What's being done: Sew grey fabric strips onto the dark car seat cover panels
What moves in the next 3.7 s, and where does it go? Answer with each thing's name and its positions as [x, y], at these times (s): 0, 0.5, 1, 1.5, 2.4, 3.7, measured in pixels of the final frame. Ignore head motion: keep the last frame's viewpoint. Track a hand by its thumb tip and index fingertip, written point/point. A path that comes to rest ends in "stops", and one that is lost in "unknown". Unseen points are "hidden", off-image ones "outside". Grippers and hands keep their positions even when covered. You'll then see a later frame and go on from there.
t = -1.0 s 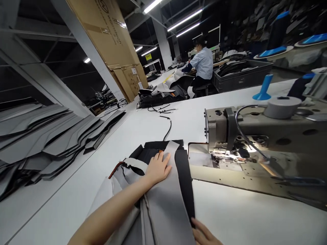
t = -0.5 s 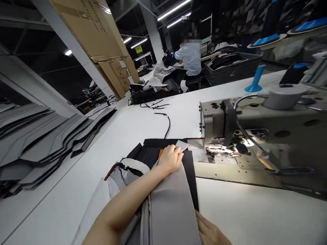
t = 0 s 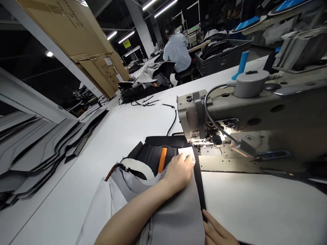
dark car seat cover with orange stripe: [143, 180] [147, 179] [147, 180] [149, 180] [148, 180] [149, 172]
grey fabric strip: [180, 211] [184, 210] [185, 210] [188, 212] [190, 212] [191, 198]
left hand: [191, 165]/[191, 160] [198, 164]/[197, 161] [201, 164]/[200, 155] [202, 164]/[200, 152] [196, 163]/[198, 161] [196, 160]/[198, 151]

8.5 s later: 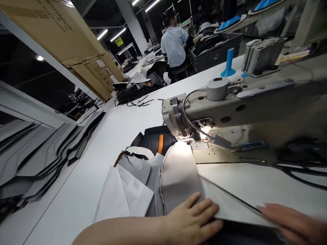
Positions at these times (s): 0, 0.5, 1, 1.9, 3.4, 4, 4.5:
dark car seat cover with orange stripe: [143, 178] [142, 178] [140, 171] [147, 169] [145, 166] stops
grey fabric strip: [180, 187] [174, 194] [172, 185] [182, 195] [183, 193] [183, 187] [183, 188]
left hand: [210, 242]/[217, 221] outside unknown
right hand: [261, 229]/[247, 219] [203, 175]/[198, 164] [189, 187]/[188, 164] [191, 194]/[190, 166] [194, 190]/[191, 172] [193, 193]/[190, 174] [192, 185]/[190, 170]

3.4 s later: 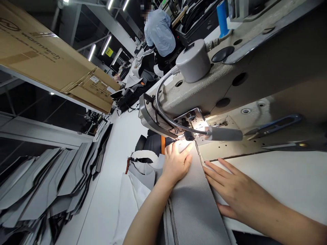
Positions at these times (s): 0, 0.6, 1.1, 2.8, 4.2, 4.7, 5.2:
dark car seat cover with orange stripe: [146, 178] [145, 177] [146, 177] [146, 171] [144, 160] [145, 174] [145, 183]
grey fabric strip: [194, 203] [193, 195] [194, 195] [188, 184] [183, 178] [181, 165] [180, 160]
left hand: [191, 155]/[192, 143] [192, 155]/[193, 143] [190, 150]/[191, 141] [188, 151]/[191, 143] [188, 158]/[190, 147] [196, 214]/[194, 174] [197, 200]/[191, 164]
right hand: [207, 197]/[199, 176] [207, 200]/[199, 178] [205, 190]/[199, 172] unknown

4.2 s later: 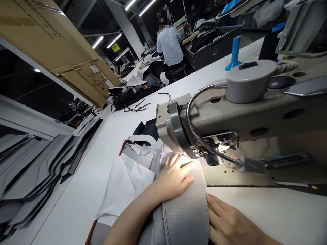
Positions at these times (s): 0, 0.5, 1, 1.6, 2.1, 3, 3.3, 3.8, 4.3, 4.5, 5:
dark car seat cover with orange stripe: [141, 174] [140, 192] [139, 204] [143, 182] [146, 182] [148, 192] [148, 189] [153, 191] [153, 195] [152, 187] [155, 180]
grey fabric strip: [185, 203] [184, 186] [183, 180] [181, 171] [179, 171] [180, 168] [178, 163] [180, 160] [181, 164] [183, 163] [180, 157]
left hand: [194, 179]/[194, 166] outside/[200, 201] [201, 236]/[195, 186] [195, 210]/[198, 176] [191, 202]/[195, 175] [195, 201]/[199, 175] [195, 192]/[199, 168] [199, 187]/[198, 165] [177, 201]/[186, 176] [183, 193]/[194, 178] [194, 180]/[200, 164]
right hand: [209, 219]/[205, 225] outside unknown

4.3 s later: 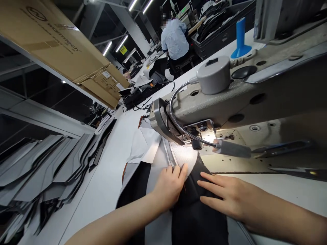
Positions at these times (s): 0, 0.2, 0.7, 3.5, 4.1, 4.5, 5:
dark car seat cover with orange stripe: [155, 177] [153, 170] [156, 166] [152, 168] [156, 160] [155, 156] [156, 161]
grey fabric strip: [180, 153] [180, 152] [178, 147] [176, 142] [181, 150] [179, 149] [178, 144]
left hand: [176, 184]/[185, 164] [180, 176]/[191, 165] [190, 167]/[197, 153] [190, 167]/[195, 158] [194, 161]/[197, 163] [185, 166]/[194, 163] [203, 170]/[200, 167]
right hand: [218, 197]/[200, 196] [212, 196]/[199, 192] [204, 177]/[192, 171] [217, 179]/[199, 167] [201, 172]/[193, 161] [200, 171]/[192, 159] [211, 175]/[195, 170]

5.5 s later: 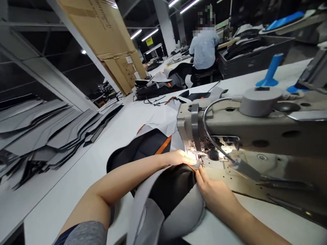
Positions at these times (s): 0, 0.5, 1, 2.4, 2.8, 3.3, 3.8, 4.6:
grey fabric strip: [179, 146] [183, 148] [181, 149] [179, 149] [178, 148] [178, 151] [179, 151] [178, 154]
right hand: [209, 185]/[196, 170] [204, 177]/[196, 165] [206, 180]/[196, 167] [207, 175]/[199, 166] [205, 177]/[198, 168] [208, 180]/[198, 169] [208, 180]/[199, 169] [209, 190]/[198, 174]

